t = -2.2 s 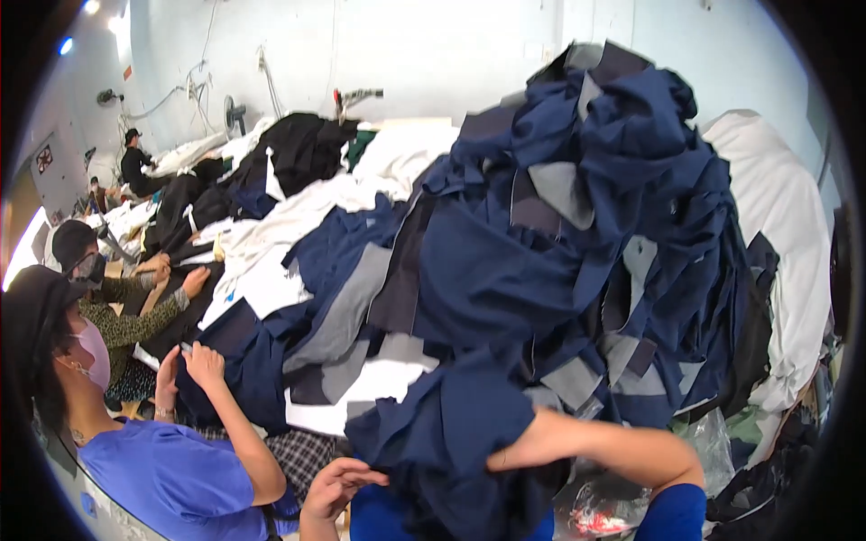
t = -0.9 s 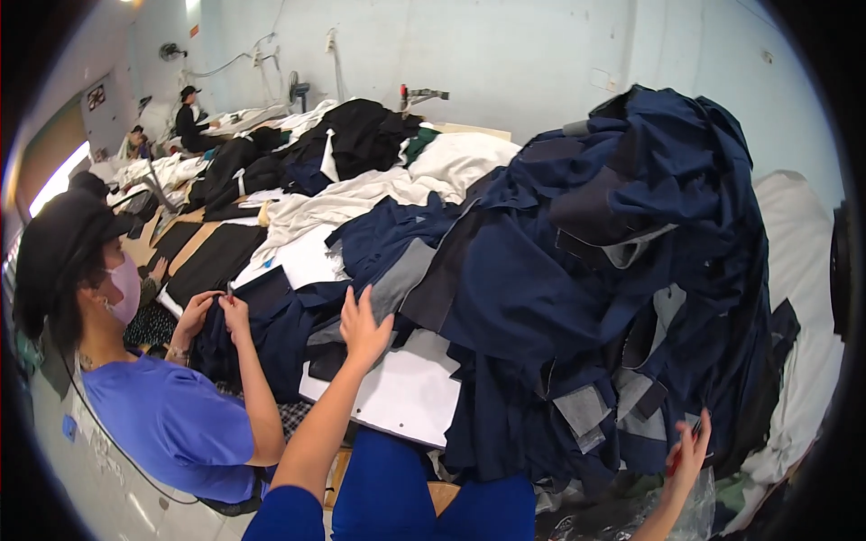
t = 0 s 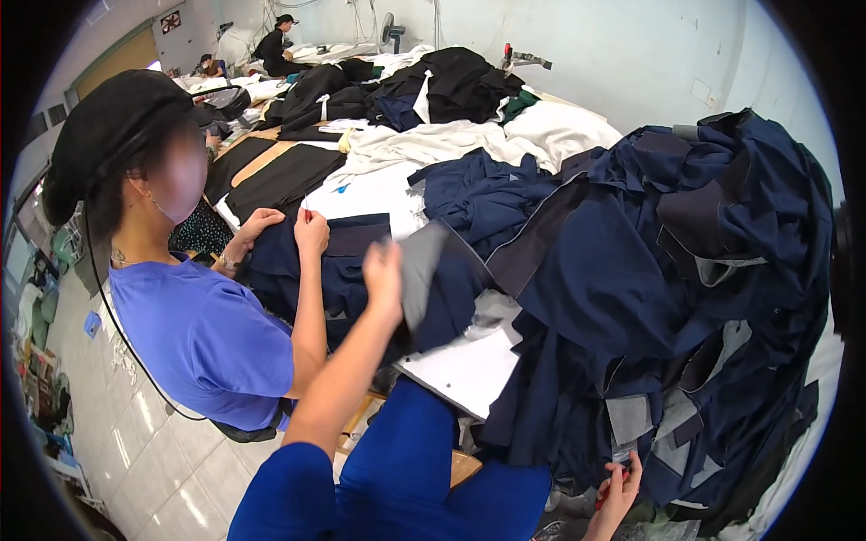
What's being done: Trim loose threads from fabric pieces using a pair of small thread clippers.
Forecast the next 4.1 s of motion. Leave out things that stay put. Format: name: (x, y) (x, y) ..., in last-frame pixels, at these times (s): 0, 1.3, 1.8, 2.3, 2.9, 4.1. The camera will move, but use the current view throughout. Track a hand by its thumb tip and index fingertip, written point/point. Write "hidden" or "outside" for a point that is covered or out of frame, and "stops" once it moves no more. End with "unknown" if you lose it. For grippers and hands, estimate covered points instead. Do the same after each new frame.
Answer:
red thread clippers: (604, 492) (553, 479) (454, 489) (554, 498) (466, 513) (541, 503)
navy garment with grey panels: (379, 287) (321, 254) stops
navy garment with grey panels: (476, 200) (468, 342) (463, 396) (474, 405) (458, 420) (481, 451)
left hand: (399, 245)/(398, 251) (461, 497)/(464, 494) (456, 310)/(437, 288) (413, 487)/(394, 486) (470, 298)/(461, 286) (425, 468)/(444, 458)
right hand: (621, 467)/(634, 452) (573, 460)/(574, 448) (441, 492)/(452, 486) (556, 483)/(553, 488) (447, 511)/(455, 492) (559, 484)/(561, 472)

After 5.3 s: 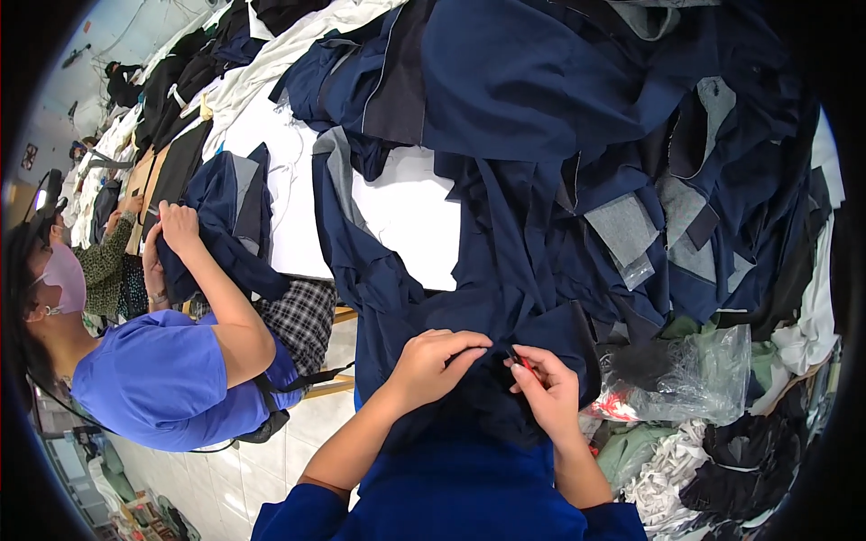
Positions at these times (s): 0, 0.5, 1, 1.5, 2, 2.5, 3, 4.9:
red thread clippers: (524, 362) (520, 380) (515, 389) (515, 391) (544, 381) (544, 380) (541, 379) (524, 382)
left hand: (481, 351)/(487, 342) (485, 374)/(493, 371) (484, 386)/(492, 384) (484, 390)/(491, 386) (493, 384)/(498, 379) (489, 381)/(496, 378) (487, 376)/(496, 371) (483, 365)/(491, 354)
right hand: (517, 368)/(515, 352) (520, 378)/(511, 373) (512, 396)/(521, 382) (509, 397)/(524, 387) (509, 387)/(512, 379) (511, 390)/(518, 377) (509, 389)/(518, 377) (505, 384)/(524, 358)

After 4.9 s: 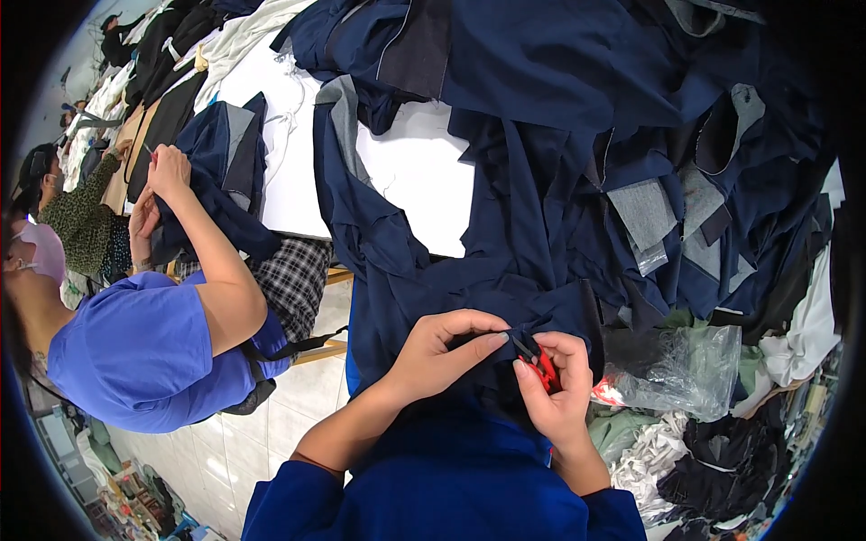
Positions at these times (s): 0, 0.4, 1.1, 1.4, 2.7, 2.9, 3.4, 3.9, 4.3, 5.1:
red thread clippers: (539, 362) (540, 364) (554, 362) (563, 356) (562, 373) (561, 371) (562, 364) (553, 373) (551, 369) (554, 377)
left hand: (498, 343)/(506, 330) (495, 343)/(506, 330) (501, 354)/(509, 341) (511, 373)/(522, 360) (516, 342)/(533, 336) (515, 343)/(533, 337) (501, 336)/(516, 332) (500, 340)/(515, 341) (499, 338)/(516, 337) (493, 344)/(510, 350)
right hand: (518, 364)/(541, 338) (518, 363)/(541, 337) (532, 366)/(554, 331) (534, 361)/(532, 346) (543, 369)/(561, 337) (543, 367)/(560, 334) (546, 366)/(559, 333) (536, 373)/(546, 339) (534, 372)/(544, 338) (535, 379)/(545, 347)

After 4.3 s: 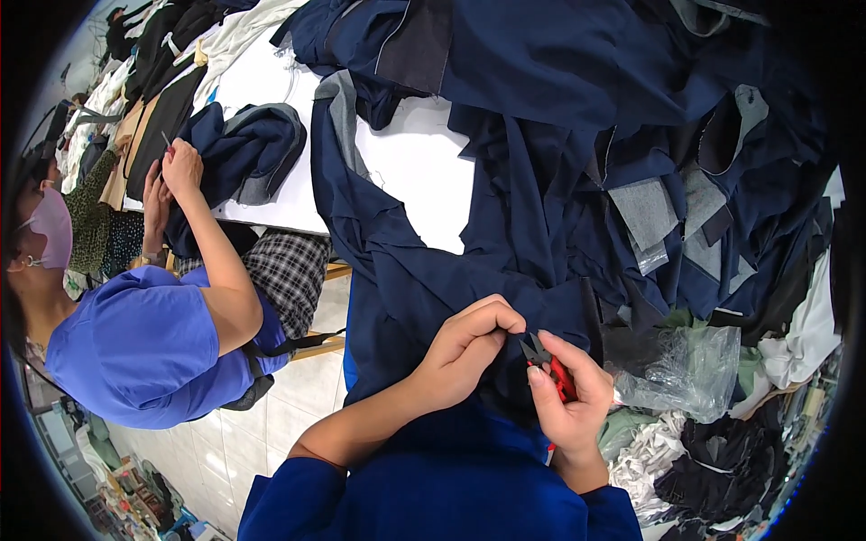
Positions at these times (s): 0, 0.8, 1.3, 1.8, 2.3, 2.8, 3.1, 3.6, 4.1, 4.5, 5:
left hand: (498, 336)/(514, 335) (492, 342)/(509, 348) (491, 346)/(506, 356) (496, 351)/(512, 362) (494, 340)/(509, 351) (497, 343)/(513, 354) (499, 343)/(516, 353) (491, 338)/(504, 344) (500, 337)/(515, 344) stops
right hand: (532, 370)/(543, 336) (534, 377)/(543, 346) (532, 381)/(540, 349) (531, 381)/(537, 353) (532, 383)/(541, 353) (525, 382)/(535, 352) (539, 373)/(532, 341) (541, 378)/(540, 343) (514, 373)/(537, 335) (526, 380)/(546, 341) (529, 369)/(550, 334)

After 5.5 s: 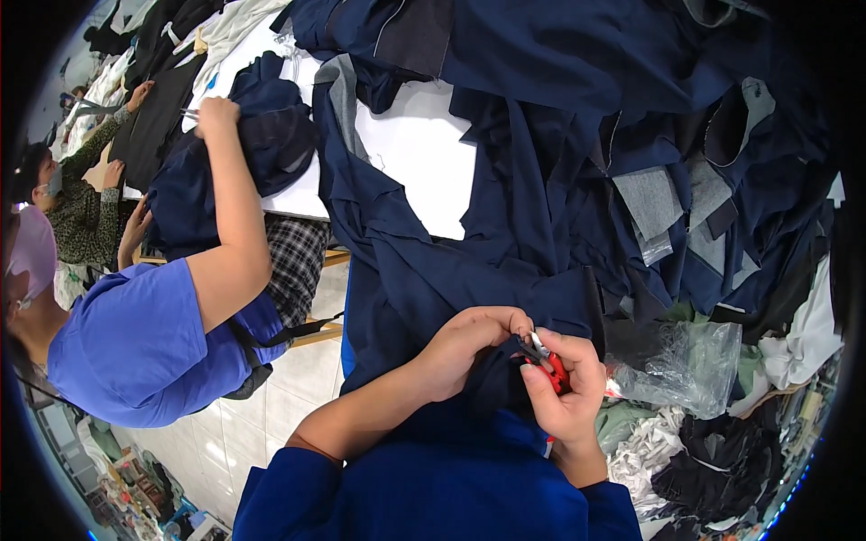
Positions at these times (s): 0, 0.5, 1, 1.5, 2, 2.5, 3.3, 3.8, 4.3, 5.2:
red thread clippers: (547, 362) (551, 364) (551, 358) (556, 363) (565, 364) (609, 343) (564, 363) (550, 374) (545, 364) (565, 383)
left hand: (501, 336)/(519, 346) (497, 330)/(514, 336) (504, 329)/(524, 338) (509, 340)/(527, 346) (515, 357)/(534, 368) (508, 358)/(523, 371) (493, 344)/(504, 361) (499, 343)/(516, 357) (499, 343)/(517, 355) (503, 362)/(515, 373)
right hand: (525, 365)/(542, 332) (528, 364)/(547, 331) (527, 367)/(544, 331) (536, 367)/(552, 333) (541, 353)/(551, 337) (575, 334)/(575, 339) (542, 371)/(557, 332) (527, 377)/(542, 344) (522, 368)/(536, 335) (528, 368)/(534, 362)

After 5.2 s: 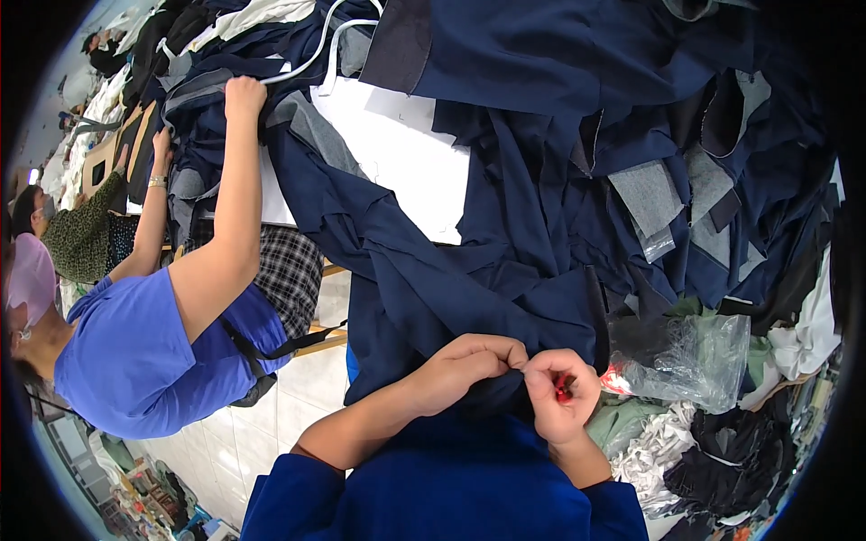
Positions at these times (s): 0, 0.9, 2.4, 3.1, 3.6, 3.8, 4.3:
red thread clippers: (563, 388) (554, 384) (586, 370) (546, 378) (546, 369) (556, 333) (554, 251)
navy garment with grey panels: (452, 302) (446, 296) (448, 296) (447, 296) (461, 290) (507, 289) (479, 303)
left hand: (500, 368)/(512, 379) (477, 383)/(504, 348) (503, 364)/(509, 354) (505, 357)/(511, 346) (507, 358)/(512, 348) (494, 331)/(497, 323) (482, 231)/(476, 229)
right hand: (525, 374)/(531, 368) (509, 385)/(514, 368) (572, 382)/(591, 329) (520, 381)/(538, 349) (525, 364)/(539, 340) (533, 332)/(553, 306) (548, 257)/(563, 250)

